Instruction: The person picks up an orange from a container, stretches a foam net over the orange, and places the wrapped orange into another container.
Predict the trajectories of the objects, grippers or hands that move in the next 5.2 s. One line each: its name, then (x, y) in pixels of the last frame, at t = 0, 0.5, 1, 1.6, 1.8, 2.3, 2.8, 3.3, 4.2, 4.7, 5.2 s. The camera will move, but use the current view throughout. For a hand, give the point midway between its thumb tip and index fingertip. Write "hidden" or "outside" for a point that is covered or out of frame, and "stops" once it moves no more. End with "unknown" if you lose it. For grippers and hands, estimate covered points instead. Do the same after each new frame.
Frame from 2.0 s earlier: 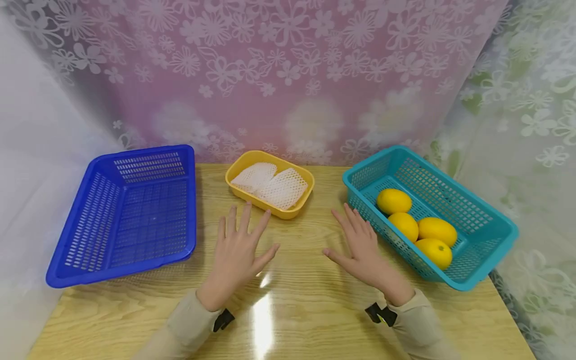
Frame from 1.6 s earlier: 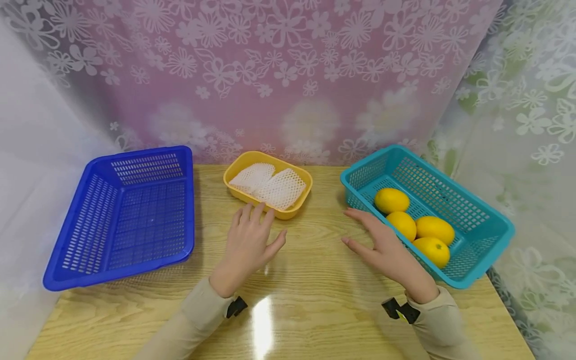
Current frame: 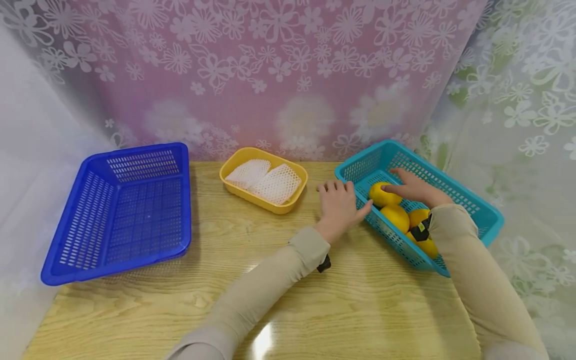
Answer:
yellow orange: (384, 194) (383, 193) (381, 191) (385, 188) (388, 186) (387, 176) (371, 174) (347, 192) (297, 228) (286, 238) (285, 240)
left hand: (363, 196) (369, 201) (369, 201) (368, 200) (366, 198) (361, 186) (360, 184) (349, 189) (301, 224) (289, 235) (289, 239)
right hand: (390, 178) (381, 188) (381, 192) (385, 188) (388, 185) (387, 175) (370, 173) (349, 192) (300, 227) (294, 237) (296, 240)

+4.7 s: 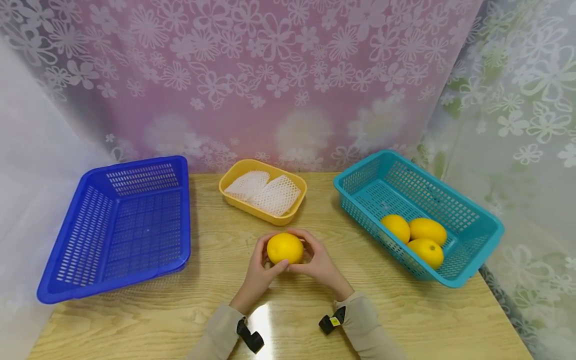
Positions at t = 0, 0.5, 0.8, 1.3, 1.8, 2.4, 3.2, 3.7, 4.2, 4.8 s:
yellow orange: (285, 249) (284, 251) (285, 251) (286, 251) (287, 252) (284, 258) (281, 260) (282, 260) (282, 261) (284, 265)
left hand: (288, 246) (289, 249) (289, 249) (289, 250) (288, 253) (294, 257) (293, 258) (293, 259) (297, 260) (299, 264)
right hand: (293, 247) (296, 250) (297, 250) (299, 250) (300, 250) (295, 254) (286, 215) (289, 197) (287, 200) (289, 191)

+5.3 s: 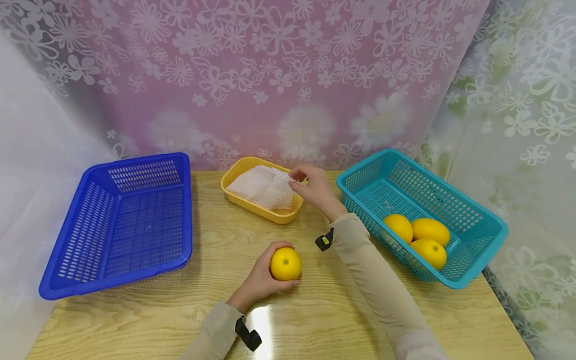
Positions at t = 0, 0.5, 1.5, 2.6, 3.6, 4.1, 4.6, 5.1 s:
white foam net sleeve: (273, 185) (277, 173) (283, 216) (286, 250) (285, 258) (288, 265) stops
left hand: (301, 263) (300, 261) (274, 222) (278, 229) (268, 241) (268, 252) stops
right hand: (295, 180) (299, 181) (302, 220) (298, 231) (308, 234) (307, 242) (305, 247) (305, 247)

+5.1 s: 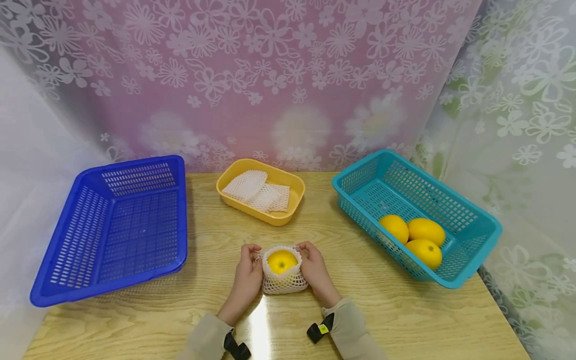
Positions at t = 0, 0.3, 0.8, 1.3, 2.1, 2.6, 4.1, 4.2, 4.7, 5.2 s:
yellow orange: (283, 266) (283, 266) (283, 266) (283, 265) (274, 260) (272, 258) (258, 256) (260, 257) (267, 258) (272, 256)
white foam net sleeve: (284, 272) (283, 270) (285, 270) (284, 269) (274, 263) (272, 260) (261, 259) (262, 260) (269, 262) (272, 258)
left hand: (268, 252) (267, 250) (271, 253) (289, 264) (283, 260) (280, 258) (262, 249) (265, 250) (271, 251) (266, 248)
right hand: (302, 249) (302, 247) (302, 248) (300, 249) (292, 248) (288, 247) (291, 249) (288, 250) (287, 251) (292, 249)

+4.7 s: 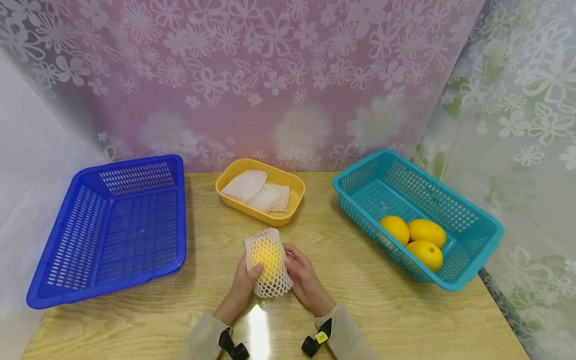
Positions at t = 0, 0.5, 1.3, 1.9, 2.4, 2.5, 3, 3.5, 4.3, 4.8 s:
yellow orange: (266, 260) (272, 258) (253, 247) (209, 244) (131, 221) (122, 215) (118, 197) (143, 194) (157, 200) (161, 199)
white foam net sleeve: (268, 263) (272, 260) (256, 251) (214, 252) (136, 234) (124, 226) (119, 203) (144, 197) (158, 203) (162, 202)
left hand: (271, 252) (266, 249) (260, 242) (211, 234) (134, 210) (124, 204) (125, 186) (150, 187) (167, 194) (165, 192)
right hand: (287, 252) (292, 250) (274, 242) (245, 218) (212, 196) (206, 195) (187, 205) stops

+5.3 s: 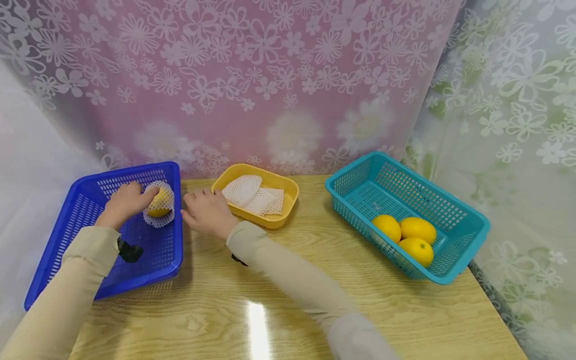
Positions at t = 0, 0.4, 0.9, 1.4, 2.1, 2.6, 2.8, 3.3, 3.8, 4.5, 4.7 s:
yellow orange: (386, 229) (386, 229) (386, 229) (386, 229) (386, 229) (386, 229) (386, 229) (382, 225) (383, 223) (386, 218) (388, 216)
right hand: (192, 208) (212, 208) (247, 196) (312, 184) (389, 194) (389, 212) (385, 215) (378, 221) (380, 219) (384, 210) (386, 207)

